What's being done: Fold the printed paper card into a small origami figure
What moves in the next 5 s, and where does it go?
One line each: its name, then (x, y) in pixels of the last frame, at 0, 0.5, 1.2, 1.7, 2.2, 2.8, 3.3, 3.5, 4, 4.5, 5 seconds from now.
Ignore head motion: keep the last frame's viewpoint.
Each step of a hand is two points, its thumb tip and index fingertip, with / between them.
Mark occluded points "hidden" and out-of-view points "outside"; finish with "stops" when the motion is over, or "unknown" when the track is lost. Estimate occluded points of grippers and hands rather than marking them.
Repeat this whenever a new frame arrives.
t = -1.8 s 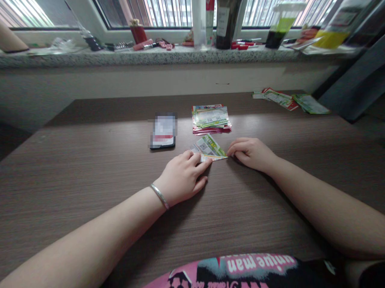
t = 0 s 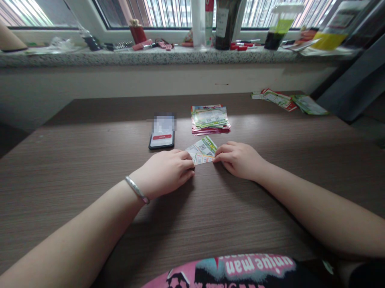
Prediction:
folded printed paper card: (203, 150) (208, 154) (208, 153) (210, 154) (215, 158) (217, 156) stops
left hand: (193, 172)/(193, 170) (196, 171)/(191, 170) (200, 173)/(208, 164) (198, 172)/(205, 162) (199, 176)/(209, 167) (201, 177)/(214, 167) (201, 175)/(213, 168) (199, 176)/(211, 168) (201, 175)/(210, 169) (200, 177)/(211, 170) (203, 179)/(216, 172)
right hand: (222, 161)/(214, 163) (227, 156)/(217, 157) (220, 164)/(213, 156) (220, 166)/(217, 164) (223, 166)/(222, 167) (222, 157)/(227, 159) (221, 154)/(228, 157) (222, 153)/(228, 155) (222, 152)/(228, 156) (222, 151)/(228, 154) (221, 148)/(222, 147)

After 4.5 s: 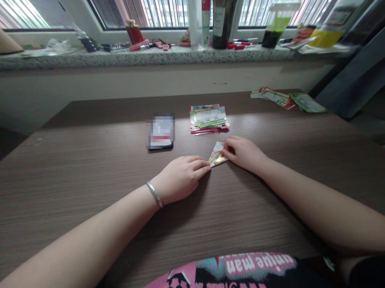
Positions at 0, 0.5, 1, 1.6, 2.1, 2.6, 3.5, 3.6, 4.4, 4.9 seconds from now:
left hand: (200, 177)/(212, 170) (204, 179)/(216, 172) (205, 181)/(217, 173) (205, 180)/(215, 172) (207, 178)/(214, 172) (202, 179)/(214, 172) (204, 176)/(218, 169) (204, 176)/(217, 168) (203, 181)/(213, 172) (198, 176)/(206, 177)
right hand: (222, 151)/(228, 154) (221, 147)/(222, 146) (215, 164)/(216, 163) (216, 162)/(219, 161) stops

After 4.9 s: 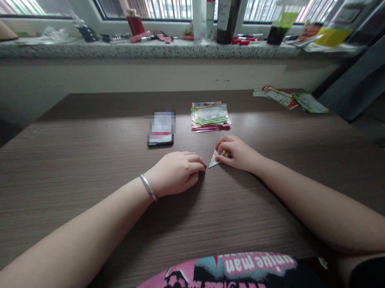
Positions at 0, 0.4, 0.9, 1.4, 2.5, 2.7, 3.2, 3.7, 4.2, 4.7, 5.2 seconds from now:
folded printed paper card: (216, 157) (215, 152) (210, 149) stops
left hand: (198, 173)/(206, 174) (202, 174)/(215, 167) (204, 177)/(213, 169) (204, 177)/(213, 170) (203, 177)/(215, 171) (203, 177)/(216, 172) (203, 178)/(215, 174) (200, 182)/(214, 178) (200, 181)/(215, 177) (198, 184)/(214, 176) (198, 184)/(213, 176)
right hand: (216, 157)/(220, 157) (214, 158)/(215, 151) (217, 165)/(213, 165) (219, 164)/(212, 164) (221, 166)/(214, 167) (221, 164)/(216, 165) (225, 152)/(222, 152) (228, 147)/(225, 147) (222, 163)/(222, 162) (221, 176)/(216, 175) (221, 174)/(217, 173)

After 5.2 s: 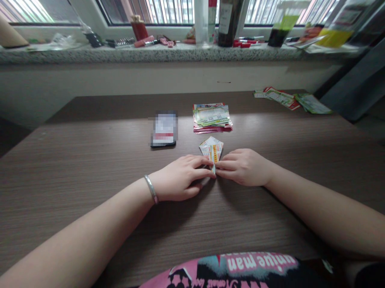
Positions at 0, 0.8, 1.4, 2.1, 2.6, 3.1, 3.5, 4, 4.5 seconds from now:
left hand: (201, 185)/(215, 178) (201, 186)/(215, 180) (201, 184)/(217, 179) (206, 182)/(216, 180) (208, 169)/(209, 156) (205, 167)/(207, 154) (205, 167)/(207, 149) (200, 165)/(204, 159) (200, 165)/(203, 144)
right hand: (223, 176)/(219, 174) (229, 158)/(220, 156) (231, 151)/(225, 150) (222, 155)/(214, 142) (218, 162)/(213, 146) (223, 149)/(218, 149) (218, 166)/(215, 151) (219, 167)/(215, 149) (220, 166)/(214, 154)

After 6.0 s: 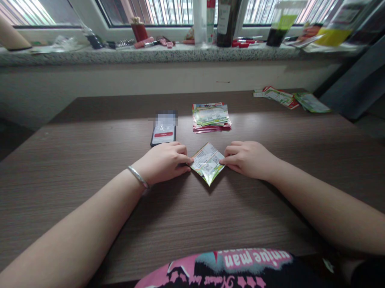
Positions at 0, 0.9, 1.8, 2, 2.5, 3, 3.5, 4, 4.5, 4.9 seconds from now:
folded printed paper card: (208, 164) (208, 153) stops
left hand: (189, 168)/(192, 165) (200, 158)/(194, 154) (191, 157)/(197, 154) (194, 159)/(198, 160) (205, 174)/(204, 168) (204, 166)/(198, 169) (201, 162)/(195, 166) (198, 159)/(195, 162) stops
right hand: (225, 165)/(221, 164) (213, 158)/(223, 156) (221, 161)/(221, 161) (220, 166)/(219, 164) (217, 165)/(218, 164) (216, 166)/(217, 166) (217, 164)/(218, 165) (216, 164)/(212, 164) stops

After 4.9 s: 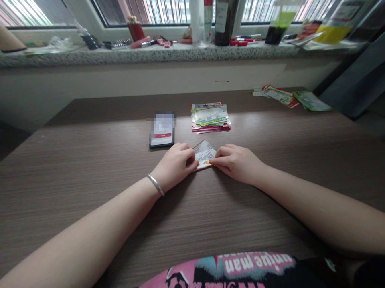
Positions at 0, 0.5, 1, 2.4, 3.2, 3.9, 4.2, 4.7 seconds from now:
left hand: (197, 161)/(192, 164) (200, 168)/(198, 168) (199, 164)/(197, 164) (198, 164)/(208, 158) (204, 170)/(210, 157) (206, 174)/(210, 158) stops
right hand: (215, 164)/(210, 164) (216, 162)/(212, 161) (215, 158)/(213, 159) (221, 156)/(215, 158) (222, 159)/(213, 158) (231, 156)/(224, 158) (233, 152)/(228, 157) (222, 157)/(218, 158)

